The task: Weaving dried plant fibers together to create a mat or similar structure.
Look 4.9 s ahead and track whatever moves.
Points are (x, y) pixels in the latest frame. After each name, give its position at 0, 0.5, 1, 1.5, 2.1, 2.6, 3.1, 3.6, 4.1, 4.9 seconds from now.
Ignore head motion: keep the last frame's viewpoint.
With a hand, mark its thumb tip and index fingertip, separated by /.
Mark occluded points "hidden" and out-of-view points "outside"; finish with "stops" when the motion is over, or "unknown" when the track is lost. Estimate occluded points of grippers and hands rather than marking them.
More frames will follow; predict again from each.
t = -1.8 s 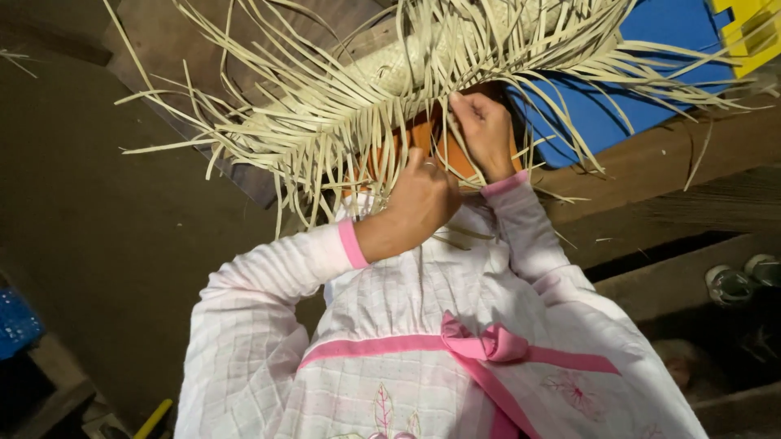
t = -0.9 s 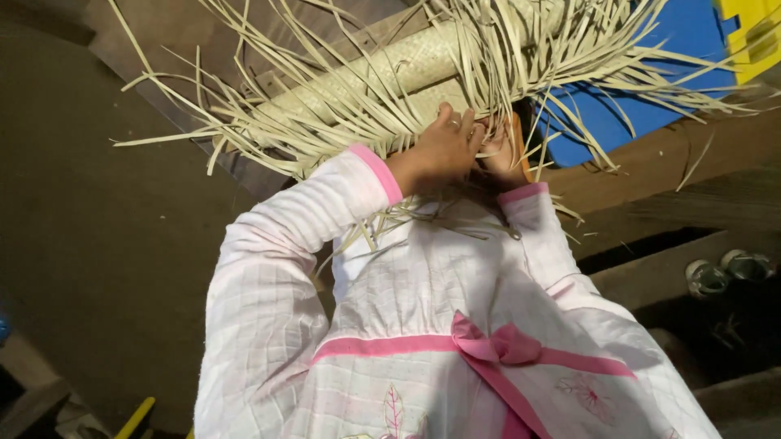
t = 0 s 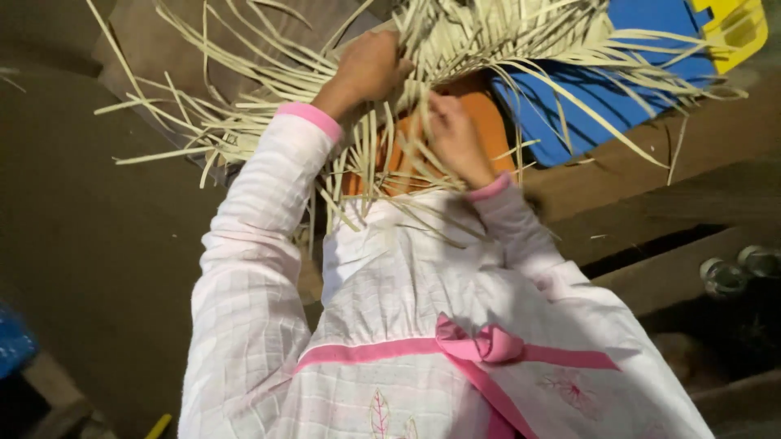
left hand: (406, 66)/(392, 58) (396, 52)/(399, 50) (421, 82)/(414, 78) (405, 91)/(388, 91) (342, 79)/(335, 83) (248, 23)/(253, 33) (359, 45)/(353, 38) (382, 74)/(372, 83) (412, 83)/(407, 76) (370, 75)/(364, 57)
right hand: (432, 118)/(425, 95) (416, 127)/(407, 97) (413, 135)/(406, 120) (424, 102)/(421, 88) (446, 102)/(445, 94) (444, 94)/(441, 75) (422, 101)/(421, 92) (418, 84)/(415, 74) (428, 87)/(427, 80) (431, 87)/(431, 86)

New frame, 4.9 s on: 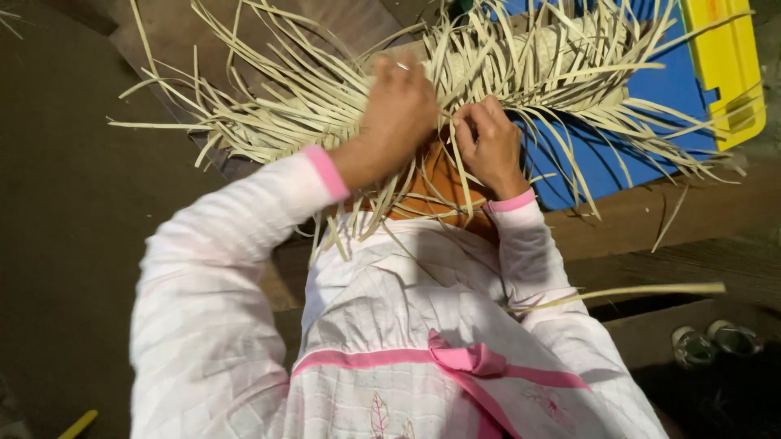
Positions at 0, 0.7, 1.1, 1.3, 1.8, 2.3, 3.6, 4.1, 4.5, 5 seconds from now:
left hand: (406, 97)/(404, 80) (384, 69)/(384, 70) (413, 100)/(407, 103) (412, 99)/(401, 109) (402, 90)/(400, 110) (395, 92)/(395, 98) (413, 93)/(395, 100) (411, 100)/(396, 112) stops
right hand: (462, 119)/(462, 118) (461, 106)/(461, 104) (428, 95)/(430, 107) (490, 44)/(482, 52) (507, 59)/(502, 49) (421, 88)/(425, 85) (417, 115)/(415, 113) (453, 81)/(442, 77) (439, 100)/(435, 102) (430, 92)/(432, 91)

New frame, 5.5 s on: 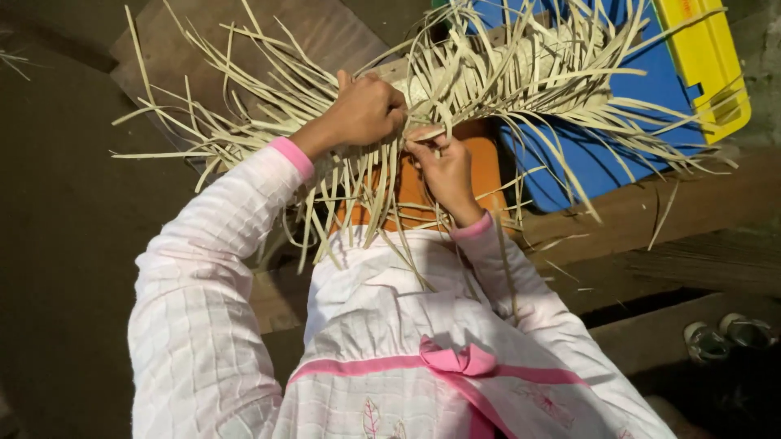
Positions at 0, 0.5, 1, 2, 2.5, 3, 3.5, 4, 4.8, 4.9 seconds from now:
left hand: (400, 113)/(390, 129) (406, 114)/(391, 130) (409, 117)/(392, 131) (407, 125)/(397, 127) (408, 116)/(394, 132) (417, 122)/(403, 127) (412, 118)/(395, 132) (404, 112)/(394, 126) (403, 121)/(395, 129) (405, 120)/(394, 128)
right hand: (408, 147)/(410, 142) (450, 127)/(450, 127) (406, 152)/(401, 151) (428, 118)/(429, 118) (425, 107)/(425, 111) (412, 147)/(415, 143) (415, 141)/(408, 143) (412, 136)/(410, 135) (424, 112)/(422, 108) (421, 113)/(420, 109)

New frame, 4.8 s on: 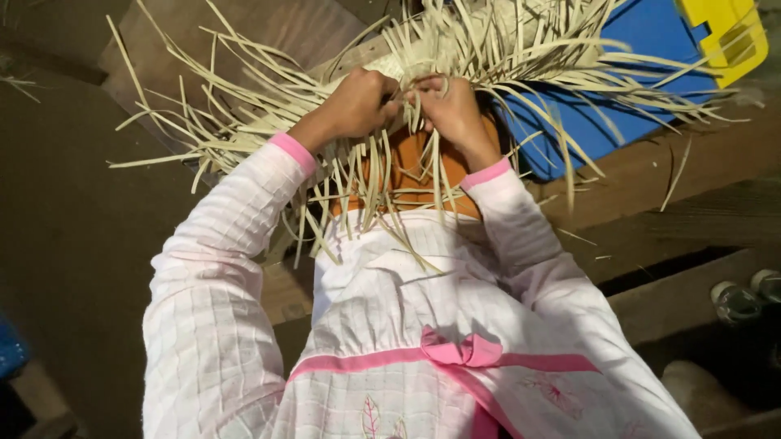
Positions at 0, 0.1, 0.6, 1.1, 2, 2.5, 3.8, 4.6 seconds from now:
right hand: (413, 94)/(411, 89) (410, 95)/(409, 90) (404, 129)/(406, 132) (414, 128)/(410, 136) (415, 100)/(413, 98) (414, 134)/(414, 124) (438, 84)/(437, 75) (418, 131)/(418, 127)

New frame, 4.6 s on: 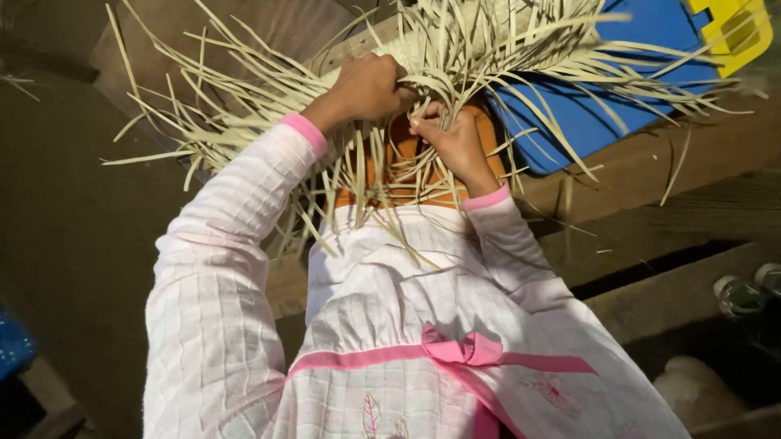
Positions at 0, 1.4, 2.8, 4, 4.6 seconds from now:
rolled woven straw mat with loose fiber ends: (409, 71) (412, 69) (408, 70) hidden (425, 83)
right hand: (416, 125)/(416, 121) (436, 100)/(428, 99) (437, 128)/(430, 116) (559, 269)/(562, 280) (419, 110)/(404, 97)

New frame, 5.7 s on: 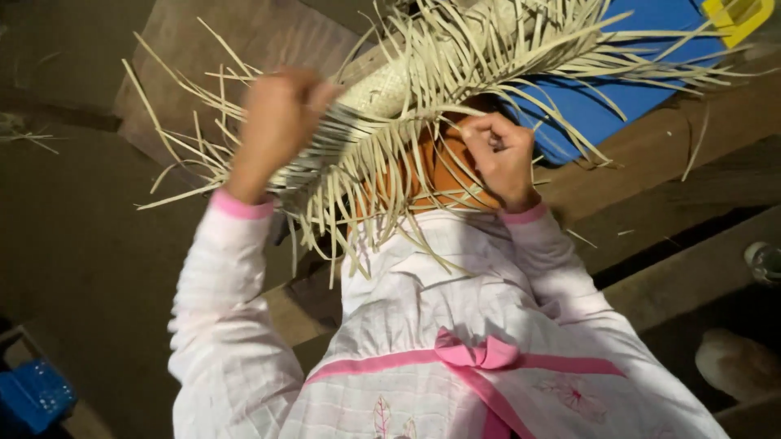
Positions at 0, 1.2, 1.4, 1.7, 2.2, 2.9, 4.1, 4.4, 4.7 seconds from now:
rolled woven straw mat with loose fiber ends: (409, 95) (419, 88) (418, 87) (418, 86) (430, 88) (417, 90) (409, 92) stops
left hand: (328, 86)/(328, 89) (450, 87)/(447, 81) (444, 55)/(451, 45) (423, 37)/(418, 18) (398, 131)/(408, 136) (167, 78)/(174, 62) (450, 107)/(432, 100) (438, 116)/(426, 103) (417, 108)/(400, 113)
right hand: (463, 135)/(462, 135) (447, 112)/(449, 114) (447, 114)/(443, 108) (464, 114)/(461, 113) (465, 77)/(463, 44) (438, 114)/(434, 100) (448, 117)/(443, 101) (446, 120)/(441, 100) (440, 118)/(432, 110)

